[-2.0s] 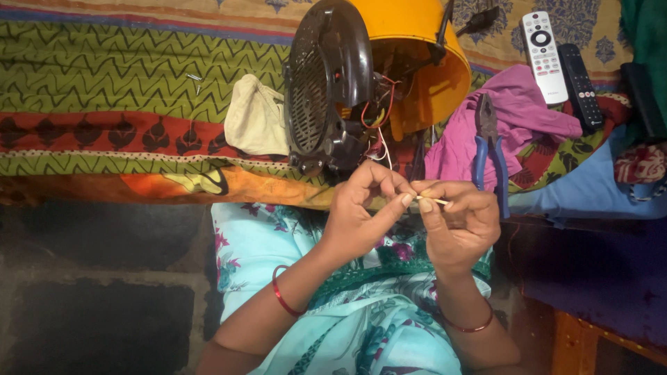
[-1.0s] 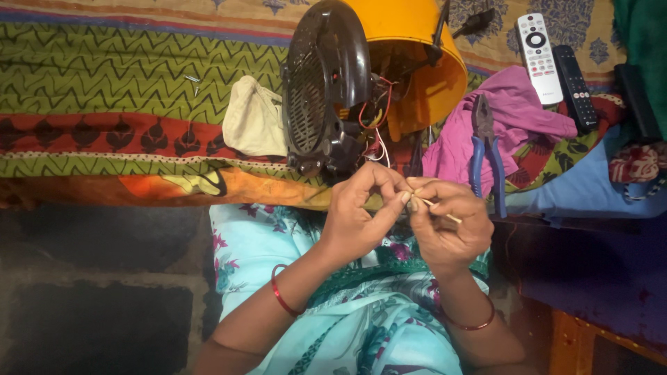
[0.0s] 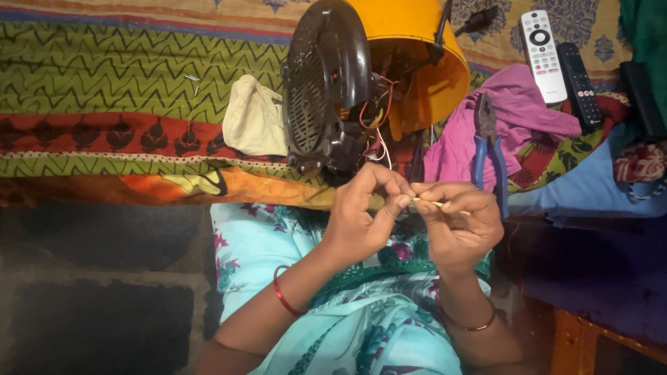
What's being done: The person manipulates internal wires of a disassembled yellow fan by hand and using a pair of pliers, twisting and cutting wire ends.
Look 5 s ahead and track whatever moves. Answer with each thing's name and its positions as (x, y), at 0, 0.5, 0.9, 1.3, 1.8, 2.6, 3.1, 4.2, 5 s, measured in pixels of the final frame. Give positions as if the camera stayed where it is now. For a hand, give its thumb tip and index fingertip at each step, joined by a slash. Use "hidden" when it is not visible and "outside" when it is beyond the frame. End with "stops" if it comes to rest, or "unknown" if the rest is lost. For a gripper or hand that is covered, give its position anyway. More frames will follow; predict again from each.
thin white wire: (392, 172) (389, 171) (389, 170) (391, 175) (391, 181) (394, 178) (391, 190) (394, 182) (392, 182)
cream wire insulation sleeve: (443, 205) (438, 204) (431, 205) (437, 208) (430, 205) (457, 207) (462, 203) (467, 188) (453, 184)
left hand: (405, 196)/(393, 193) (410, 202)/(412, 193) (404, 202)/(406, 196) (401, 205)/(407, 197) (401, 205)/(400, 201) (411, 205)/(411, 202) (400, 206)/(396, 200) (409, 206)/(405, 200) (406, 207)/(402, 203)
right hand: (421, 201)/(448, 204) (435, 206)/(449, 200) (425, 207)/(434, 203) (431, 205)/(437, 205) (423, 206)/(425, 203) (444, 203)/(451, 202) (440, 209)/(446, 197) (449, 200)/(449, 193) (420, 199)/(423, 192)

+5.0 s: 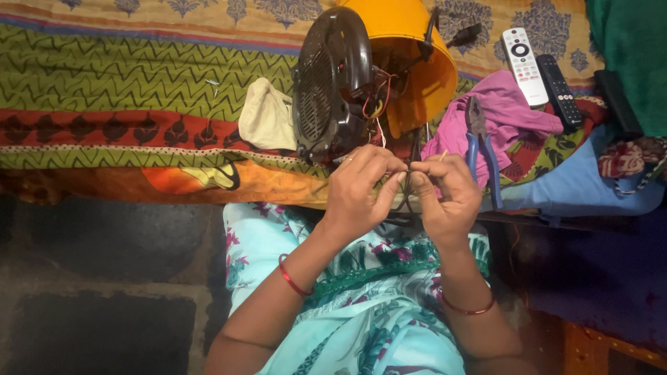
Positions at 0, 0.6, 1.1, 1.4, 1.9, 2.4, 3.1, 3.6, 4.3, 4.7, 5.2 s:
cream wire insulation sleeve: (442, 158) (437, 159) (434, 161) (437, 164) (437, 161) (442, 163) (447, 167) (441, 166) (441, 168) (464, 166) (455, 165)
left hand: (401, 173)/(397, 168) (405, 181)/(404, 173) (409, 184)/(407, 171) (408, 183)/(404, 175) (406, 184)/(400, 175) (410, 183)/(402, 178) (412, 183)/(407, 178) (414, 187)/(409, 183) (414, 184)/(408, 178) (399, 180)/(404, 168) (396, 174)/(402, 159)
right hand: (414, 174)/(417, 168) (424, 175)/(420, 179) (430, 175)/(424, 182) (429, 176)/(426, 186) (414, 183)/(417, 180) (419, 182)/(422, 180) (420, 184)/(425, 182) (424, 190)/(428, 184) (426, 188)/(430, 184) (444, 185)/(447, 181) (449, 183)/(440, 181)

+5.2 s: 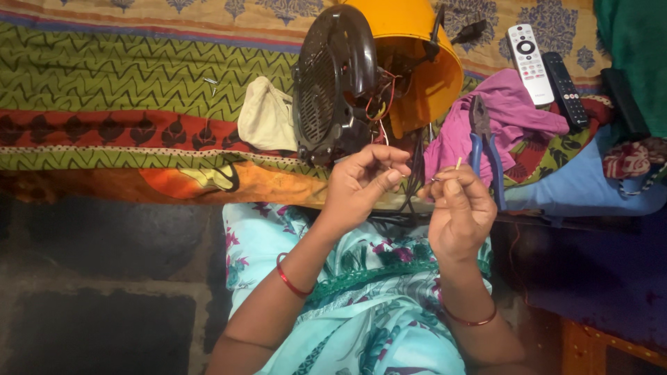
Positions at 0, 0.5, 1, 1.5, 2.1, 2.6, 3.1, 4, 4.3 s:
thin white wire: (389, 160) (389, 162) (391, 163) (383, 159) (391, 160) (391, 160) (398, 160) (384, 145) (390, 145)
cream wire insulation sleeve: (459, 165) (456, 167) (470, 163) (479, 162) (457, 164) (436, 159) (446, 159) (511, 150) (517, 146)
left hand: (397, 173)/(403, 158) (394, 172)/(401, 151) (401, 183)/(403, 165) (392, 178)/(394, 170) (399, 175)/(404, 167) (401, 174)/(397, 167) (410, 178)/(409, 172) (390, 157)/(390, 153) (396, 157)/(395, 154)
right hand: (452, 183)/(442, 181) (453, 185)/(447, 182) (466, 180)/(462, 178) (462, 156)/(468, 155) (432, 177)/(436, 166) (412, 173)/(421, 167) (430, 178)/(433, 179) (500, 154)/(512, 144) (464, 169)/(482, 147)

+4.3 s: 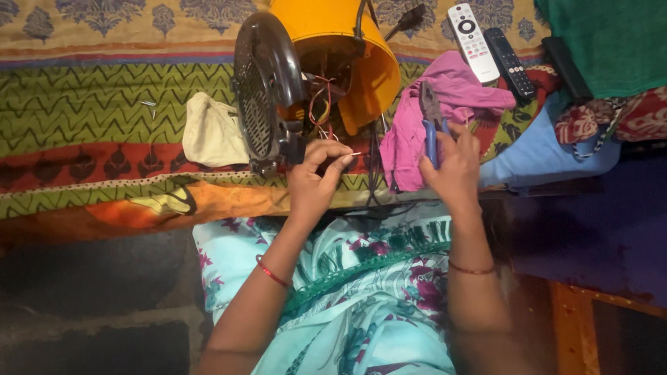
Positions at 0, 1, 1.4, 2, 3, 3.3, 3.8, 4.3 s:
blue-handled pliers: (435, 127) (389, 211) (379, 203) (380, 200) (372, 207) (375, 201) (372, 205) (379, 209)
thin white wire: (340, 147) (333, 145) (324, 147) stops
right hand: (423, 157)/(437, 134) (416, 245)/(394, 224) (384, 240)/(381, 227) (391, 220)/(395, 207) (377, 243)/(378, 234) (383, 225)/(384, 211) (370, 233)/(372, 224) (381, 250)/(372, 228)

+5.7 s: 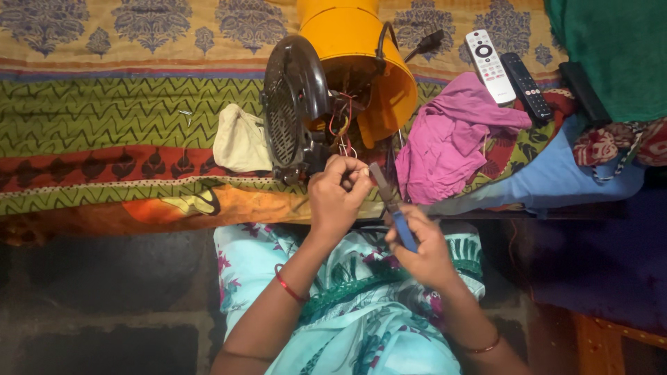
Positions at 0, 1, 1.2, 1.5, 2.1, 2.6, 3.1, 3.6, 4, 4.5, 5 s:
right hand: (402, 243)/(398, 232) (397, 260)/(384, 241) (393, 259)/(383, 240) (392, 253)/(384, 239) (388, 249)/(382, 238) (388, 247)/(383, 236) (390, 248)/(385, 239) (395, 242)/(388, 232) (397, 252)/(392, 245) (398, 250)/(387, 233) (397, 247)/(386, 235)

